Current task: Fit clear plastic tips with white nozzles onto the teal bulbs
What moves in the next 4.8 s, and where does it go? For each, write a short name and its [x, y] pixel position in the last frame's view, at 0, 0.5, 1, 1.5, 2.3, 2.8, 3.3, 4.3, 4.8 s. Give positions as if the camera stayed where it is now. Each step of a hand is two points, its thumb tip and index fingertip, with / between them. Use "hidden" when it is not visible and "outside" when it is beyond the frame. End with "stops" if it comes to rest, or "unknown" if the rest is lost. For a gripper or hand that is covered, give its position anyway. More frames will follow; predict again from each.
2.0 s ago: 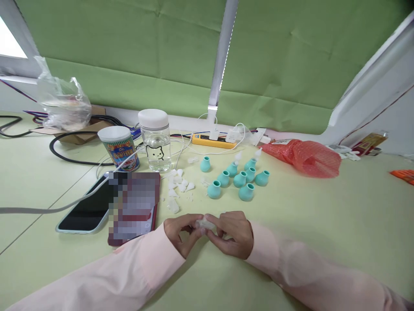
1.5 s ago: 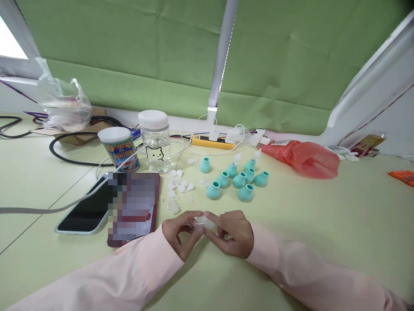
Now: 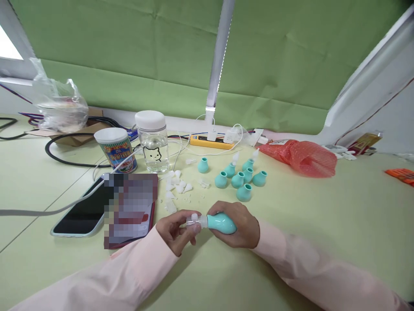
teal bulb: [222, 224] [221, 228] [220, 228] [220, 229] [180, 253] [184, 238] [189, 245] [187, 250] [186, 267]
clear plastic tip: [197, 222] [198, 227] [198, 229] [197, 231] [185, 224] [196, 225] [203, 235] [199, 238] [202, 236]
white nozzle: hidden hidden hidden hidden hidden [215, 208] [210, 228] [205, 231] [207, 226]
left hand: [201, 225]/[201, 220] [202, 232]/[204, 222] [202, 236]/[207, 226] [203, 239]/[205, 225] [189, 224]/[191, 221] [203, 231]/[202, 226] [209, 243]/[212, 231] [205, 247]/[210, 234] [205, 234]/[209, 247]
right hand: [213, 226]/[210, 220] [214, 231]/[209, 219] [209, 253]/[205, 223] [211, 257]/[204, 225] [198, 232]/[188, 222] [211, 209]/[209, 205] [215, 234]/[209, 224] [208, 236]/[205, 227] [207, 223]/[201, 221]

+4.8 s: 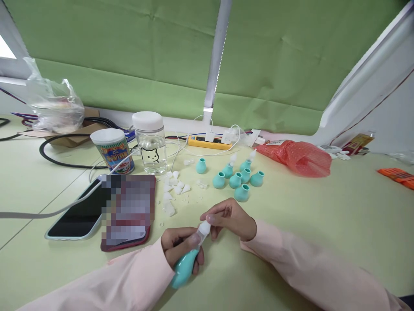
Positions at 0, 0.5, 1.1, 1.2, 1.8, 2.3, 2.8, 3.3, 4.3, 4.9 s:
teal bulb: [184, 269] [210, 203] [215, 170] stops
clear plastic tip: [200, 237] [228, 185] [218, 161] stops
white nozzle: [205, 227] [239, 178] [221, 154] stops
clear plastic tip: [202, 184] [202, 184] [202, 184] [202, 184] [198, 185] [195, 186] [189, 221] [195, 234] [190, 228] [190, 228]
right hand: [204, 224]/[199, 222] [235, 178]/[235, 177] [220, 154]/[219, 150] [220, 153]/[220, 145] [191, 199]/[180, 188] [203, 189]/[193, 187] [189, 221]/[194, 217] [204, 201]/[200, 199] [198, 225]/[195, 226] [197, 225]/[191, 227]

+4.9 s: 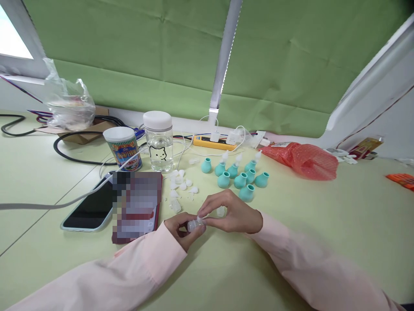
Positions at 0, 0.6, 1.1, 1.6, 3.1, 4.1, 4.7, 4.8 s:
small translucent plastic piece: [221, 211] [221, 211] hidden hidden [214, 188] [204, 176] stops
left hand: [204, 225]/[203, 223] [202, 226]/[202, 220] [202, 227]/[203, 219] [203, 229]/[205, 223] [200, 226]/[201, 222] [201, 226]/[193, 224] [202, 227]/[198, 229] [202, 227]/[197, 228]
right hand: [203, 222]/[198, 224] [203, 224]/[203, 222] [198, 224]/[193, 222] [199, 220]/[196, 223] [218, 183]/[214, 176] [249, 178]/[248, 173] [245, 182]/[242, 177] [245, 182]/[242, 177]

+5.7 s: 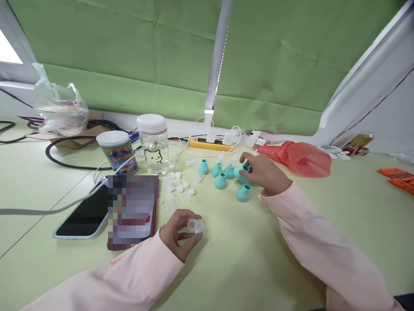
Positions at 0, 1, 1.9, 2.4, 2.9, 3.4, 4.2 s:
teal bulb: [241, 172] [212, 223] [214, 228] [220, 238] [199, 243] [196, 243] [184, 249]
clear plastic tip: [196, 225] [191, 225] [195, 227] [199, 235] [188, 232] [197, 228] [195, 224]
white nozzle: [191, 192] [191, 192] [191, 192] [191, 192] [191, 192] [196, 192] [201, 213]
left hand: [201, 233]/[195, 221] [201, 224]/[190, 220] [204, 232]/[196, 225] [210, 241]/[203, 234] [201, 233]/[193, 230] [201, 233]/[204, 229] [197, 224]/[201, 228]
right hand: [242, 173]/[240, 167] [211, 227]/[203, 223] [210, 235]/[212, 235] [215, 264]/[212, 254] [195, 199]/[193, 190] [200, 197]/[196, 194] [203, 218]/[205, 213]

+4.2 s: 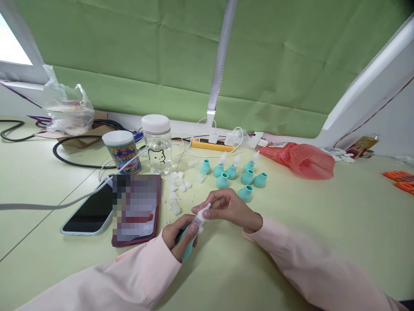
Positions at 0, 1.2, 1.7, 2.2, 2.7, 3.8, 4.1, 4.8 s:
teal bulb: [186, 247] [193, 236] [241, 179] [239, 180] stops
clear plastic tip: [197, 223] [202, 223] [245, 169] [244, 170] stops
white nozzle: [203, 213] [207, 214] [247, 162] [246, 165] [245, 168] stops
clear plastic tip: [175, 207] [175, 207] [175, 207] [175, 207] [178, 208] [198, 221] [196, 217] [195, 218]
left hand: [200, 223]/[203, 228] [194, 224]/[200, 206] [193, 227]/[202, 221] [201, 243]/[209, 248] [200, 241]/[207, 247] [199, 225]/[199, 217] [198, 220]/[198, 213] [197, 215]/[199, 214]
right hand: [205, 217]/[207, 212] [207, 209]/[211, 211] [243, 159]/[245, 162] [216, 181]/[212, 179] [176, 216]/[174, 204] [199, 198]/[196, 200] [200, 209]/[196, 212] [201, 223]/[190, 214]

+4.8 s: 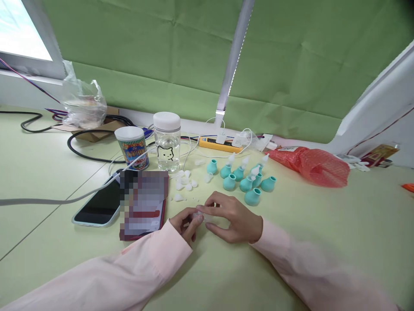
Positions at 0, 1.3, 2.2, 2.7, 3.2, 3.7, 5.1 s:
clear plastic tip: [202, 218] [200, 223] [212, 236] [206, 230] [203, 217] [199, 214] [207, 231]
teal bulb: [230, 182] [230, 182] [230, 182] [230, 182] [227, 186] [211, 213] [225, 229]
left hand: [204, 215]/[204, 214] [204, 222]/[204, 220] [210, 241]/[212, 235] [208, 232]/[213, 226] [203, 222]/[204, 212] [201, 216]/[199, 209] [208, 235]/[210, 225]
right hand: [207, 223]/[196, 213] [206, 225]/[198, 218] [202, 201]/[196, 194] [230, 165]/[216, 158] [229, 185]/[221, 178] [208, 228]/[205, 209] [215, 250]/[210, 231]

